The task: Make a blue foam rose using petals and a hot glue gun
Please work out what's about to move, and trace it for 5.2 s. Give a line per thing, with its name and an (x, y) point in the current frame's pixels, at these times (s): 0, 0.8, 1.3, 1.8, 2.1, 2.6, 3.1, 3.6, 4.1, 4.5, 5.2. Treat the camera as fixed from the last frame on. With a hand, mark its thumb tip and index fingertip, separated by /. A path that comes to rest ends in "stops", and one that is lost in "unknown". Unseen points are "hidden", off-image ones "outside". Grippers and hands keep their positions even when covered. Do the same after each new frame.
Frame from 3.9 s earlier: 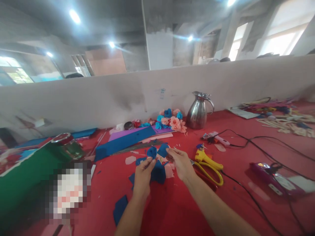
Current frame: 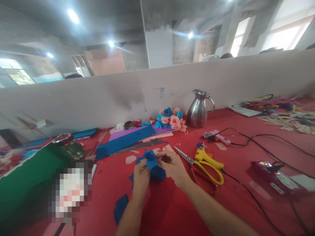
blue foam rose: (150, 157) (153, 155) (154, 155) (154, 156) (154, 157) (157, 157) (155, 158) (156, 158) (155, 157) (161, 161) (154, 157)
blue foam petal: (153, 163) (160, 157) (161, 158) (160, 159) hidden hidden hidden hidden hidden hidden hidden
right hand: (155, 161)/(156, 158) (157, 161)/(156, 163) (155, 161)/(155, 164) (156, 163)/(154, 160) (163, 151)/(160, 156) (162, 152)/(164, 158) (163, 149)/(162, 159) (160, 155)/(163, 160) (161, 153)/(164, 162) (166, 149)/(167, 154) (164, 152)/(166, 157)

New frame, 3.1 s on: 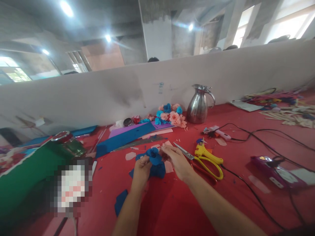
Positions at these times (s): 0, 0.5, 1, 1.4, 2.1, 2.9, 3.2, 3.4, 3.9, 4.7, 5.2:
blue foam rose: (154, 155) (155, 155) (154, 153) (161, 157) (153, 153) (154, 150) (154, 150) (154, 150) (150, 152) (153, 151) (150, 155)
left hand: (157, 160)/(156, 165) (157, 161)/(158, 162) (156, 160)/(158, 160) (160, 164)/(164, 162) (157, 157)/(158, 158) (159, 157)/(159, 157) (158, 157)/(159, 157) (158, 158)/(157, 159) (156, 157)/(156, 152) (157, 158)/(159, 154) (156, 163)/(157, 164)
right hand: (162, 146)/(160, 155) (158, 152)/(161, 157) (160, 150)/(163, 158) (164, 146)/(166, 150) (163, 149)/(165, 154) (161, 155)/(155, 153) (159, 157)/(153, 156) (159, 157)/(153, 156) (162, 147)/(159, 153) (155, 159)/(154, 159) (154, 162)/(154, 164)

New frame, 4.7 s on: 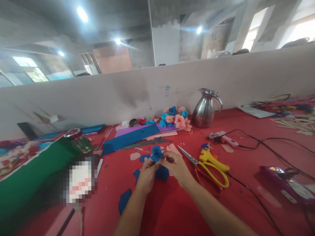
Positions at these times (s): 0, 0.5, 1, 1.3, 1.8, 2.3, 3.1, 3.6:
blue foam rose: (157, 153) (154, 156) (156, 154) (156, 155) (158, 151) (159, 152) (156, 156) (162, 164)
left hand: (161, 160)/(163, 156) (160, 164)/(161, 165) (160, 162)/(161, 165) (160, 162)/(162, 164) (157, 159)/(161, 157) (160, 158)/(160, 154) (156, 160)/(158, 159) (161, 166)/(162, 164)

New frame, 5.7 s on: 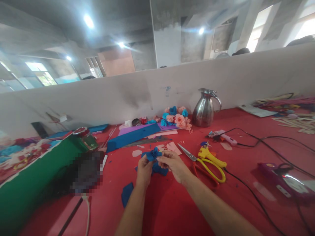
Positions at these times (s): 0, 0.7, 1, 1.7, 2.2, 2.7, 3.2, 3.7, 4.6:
blue foam rose: (153, 155) (149, 152) (154, 152) (154, 150) (157, 151) (153, 149) (151, 150) (134, 150) (96, 182)
left hand: (158, 157)/(157, 159) (157, 155)/(158, 159) (160, 157)/(160, 163) (159, 157)/(160, 158) (162, 160)/(163, 155) (157, 157)/(156, 161) (155, 155)/(156, 159) (146, 151)/(143, 153) (107, 179)/(114, 183)
right hand: (156, 157)/(162, 162) (160, 152)/(160, 157) (160, 154)/(159, 152) (159, 157)/(158, 153) (159, 160)/(152, 159) (174, 145)/(169, 145) (197, 147)/(194, 147) (171, 164)/(168, 165) (132, 197)/(133, 200)

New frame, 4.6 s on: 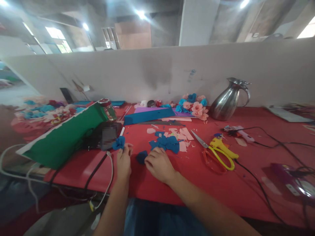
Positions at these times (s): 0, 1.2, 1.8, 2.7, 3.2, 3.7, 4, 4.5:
blue foam rose: (119, 143) (152, 131) (154, 135) (153, 135) (149, 134) (159, 135) (160, 135) (157, 145)
blue foam petal: (142, 157) (176, 133) (172, 142) (172, 141) (176, 137) (175, 143) (175, 148) (177, 161)
yellow hot glue gun: (221, 146) (221, 146) (221, 146) (221, 146) (221, 146) (221, 146) (221, 146) (214, 151)
left hand: (128, 143)/(132, 147) (169, 134)/(168, 137) (169, 139)/(169, 139) (168, 139)/(168, 139) (159, 138)/(160, 142) (169, 138)/(168, 141) (176, 146)/(175, 147) (178, 156)/(180, 156)
right hand: (147, 161)/(147, 163) (181, 135)/(177, 136) (171, 142)/(166, 136) (171, 141)/(167, 138) (182, 134)/(179, 136) (180, 141)/(179, 142) (198, 142)/(196, 138) unknown

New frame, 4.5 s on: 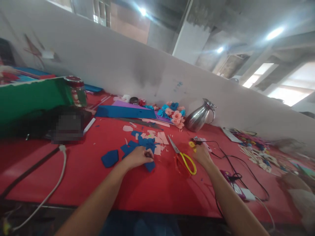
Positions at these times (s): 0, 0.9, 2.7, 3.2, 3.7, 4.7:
blue foam rose: (132, 146) (133, 146) (142, 141) (148, 146) (143, 134) (145, 135)
blue foam petal: (150, 165) (152, 167) (154, 161) (157, 147) (160, 134) (161, 133)
yellow hot glue gun: (186, 157) (169, 166) (186, 150) (189, 151) stops
left hand: (151, 160)/(153, 160) (150, 163)/(154, 161) (151, 161)/(153, 157) (151, 155)/(151, 152) (148, 139)/(148, 141) (152, 142)/(151, 141)

